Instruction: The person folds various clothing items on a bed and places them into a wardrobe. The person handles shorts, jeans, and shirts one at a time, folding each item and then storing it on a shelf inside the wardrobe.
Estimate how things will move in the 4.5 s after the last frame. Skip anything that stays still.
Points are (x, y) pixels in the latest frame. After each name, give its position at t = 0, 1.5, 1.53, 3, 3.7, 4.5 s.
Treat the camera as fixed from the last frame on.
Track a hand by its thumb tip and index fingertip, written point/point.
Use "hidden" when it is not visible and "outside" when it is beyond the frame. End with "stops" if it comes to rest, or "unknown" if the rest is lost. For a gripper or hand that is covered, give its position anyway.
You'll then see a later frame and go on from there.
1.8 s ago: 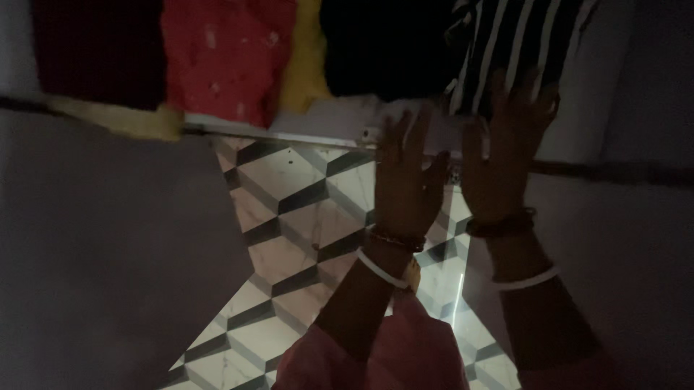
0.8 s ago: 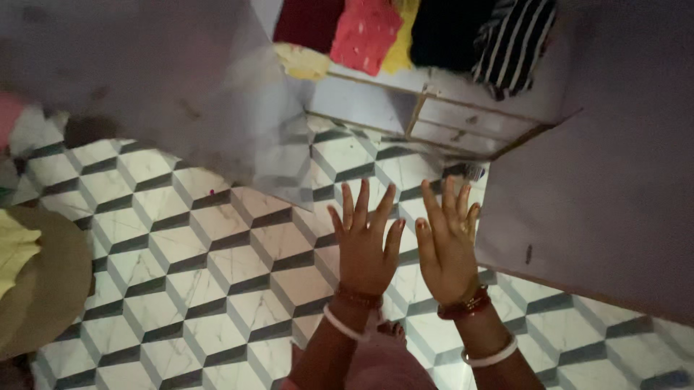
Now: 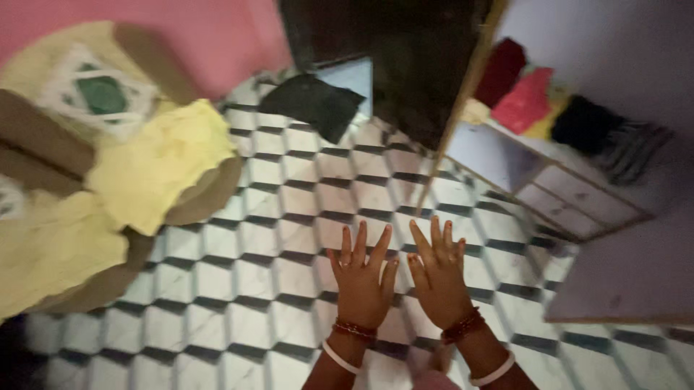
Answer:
left hand: (396, 258)/(388, 227) outside outside outside outside outside
right hand: (412, 254)/(414, 222) outside outside outside outside outside

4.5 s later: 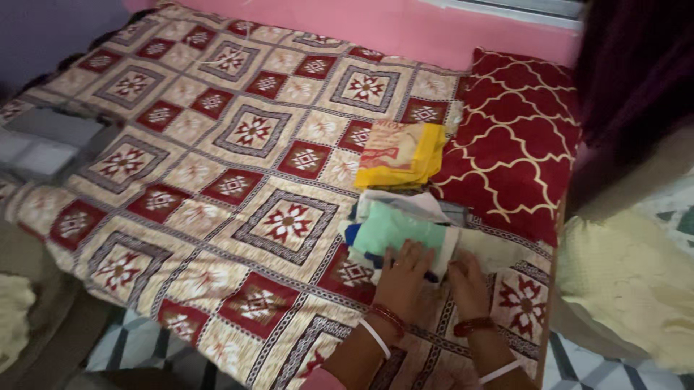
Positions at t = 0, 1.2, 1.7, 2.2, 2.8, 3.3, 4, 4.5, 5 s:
stack of shorts with mint green top: (401, 235) (396, 243) (417, 278) (499, 347) outside outside outside hidden hidden
left hand: (437, 294)/(432, 250) (429, 285)/(424, 250) (331, 261)/(368, 251) (447, 341)/(458, 328) outside outside outside unknown
right hand: (451, 263)/(454, 252) (434, 243)/(429, 239) (480, 262)/(456, 253) (600, 376)/(566, 342) outside outside outside unknown

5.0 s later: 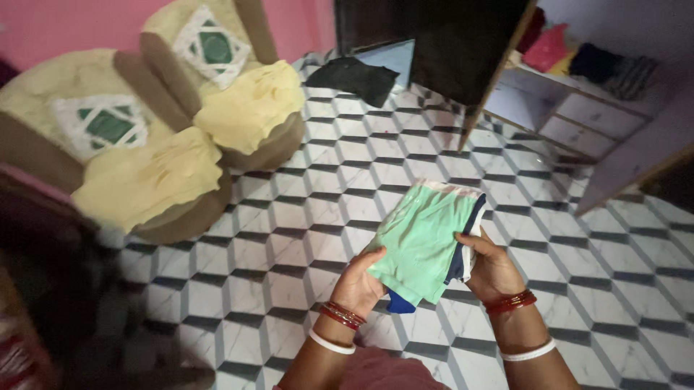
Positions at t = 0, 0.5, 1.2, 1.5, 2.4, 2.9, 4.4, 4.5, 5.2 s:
stack of shorts with mint green top: (427, 243) (512, 166) (638, 101) (672, 85) (656, 50) (642, 80) (664, 84) stops
left hand: (382, 254)/(394, 238) (474, 179)/(477, 162) (599, 112)/(591, 107) (636, 98)/(625, 93) (627, 48)/(620, 61) (615, 95)/(609, 97) (618, 89)/(617, 87) (606, 88)/(600, 87) (577, 73)/(574, 66)
right hand: (461, 235)/(450, 211) (546, 162)/(527, 158) (672, 100)/(643, 101) outside/(670, 87) (659, 69)/(656, 70) (649, 90)/(660, 85) (631, 85)/(640, 78) (619, 81)/(628, 73) (582, 73)/(584, 64)

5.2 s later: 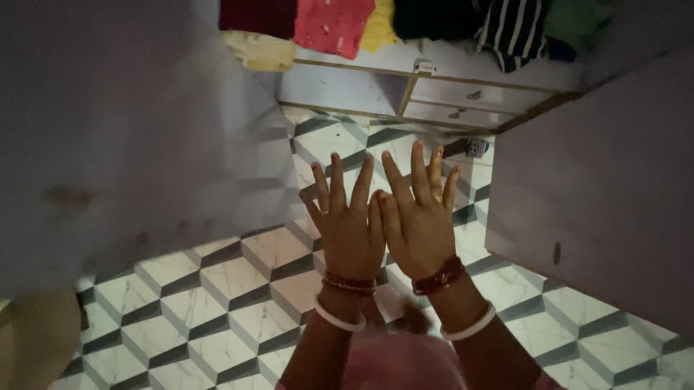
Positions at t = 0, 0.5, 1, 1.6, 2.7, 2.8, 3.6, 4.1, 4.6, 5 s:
left hand: (378, 194)/(369, 160) outside/(359, 349) outside outside outside outside outside outside outside outside
right hand: (388, 197)/(388, 155) outside/(400, 338) outside outside outside outside outside outside outside outside

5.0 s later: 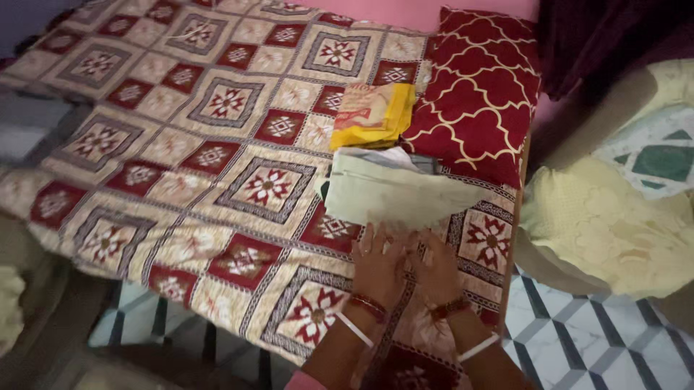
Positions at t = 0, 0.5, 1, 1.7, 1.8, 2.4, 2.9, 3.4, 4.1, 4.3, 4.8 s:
folded beige trousers: (396, 195) (400, 197) (397, 180) (415, 232) (427, 236) (546, 346) outside outside outside hidden hidden
left hand: (405, 255)/(410, 225) (402, 223)/(411, 199) (368, 199)/(361, 184) (338, 220)/(372, 219) (344, 221)/(378, 220) (428, 283)/(464, 292) outside outside outside outside unknown
right hand: (412, 251)/(423, 230) (439, 219)/(450, 211) (420, 186)/(425, 174) (459, 230)/(459, 215) (459, 246)/(460, 226) (629, 371)/(652, 339) outside outside unknown

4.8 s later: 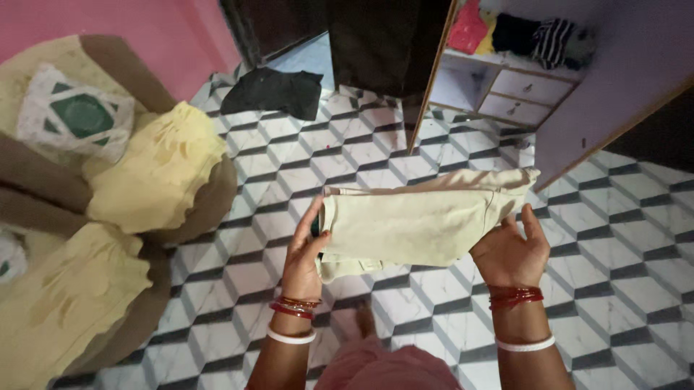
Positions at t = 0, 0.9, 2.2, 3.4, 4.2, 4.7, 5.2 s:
folded beige trousers: (418, 224) (526, 69) (544, 28) (543, 42) (555, 22) stops
left hand: (328, 238)/(322, 201) (446, 95)/(451, 68) (487, 61)/(491, 43) (526, 42)/(512, 41) (529, 50)/(530, 36) (525, 59)/(522, 51) (543, 71)/(537, 60)
right hand: (528, 204)/(495, 186) (604, 79)/(575, 77) (577, 51)/(565, 51) (562, 52)/(564, 50) (531, 53)/(534, 44) (528, 61)/(527, 54) (549, 69)/(547, 58)

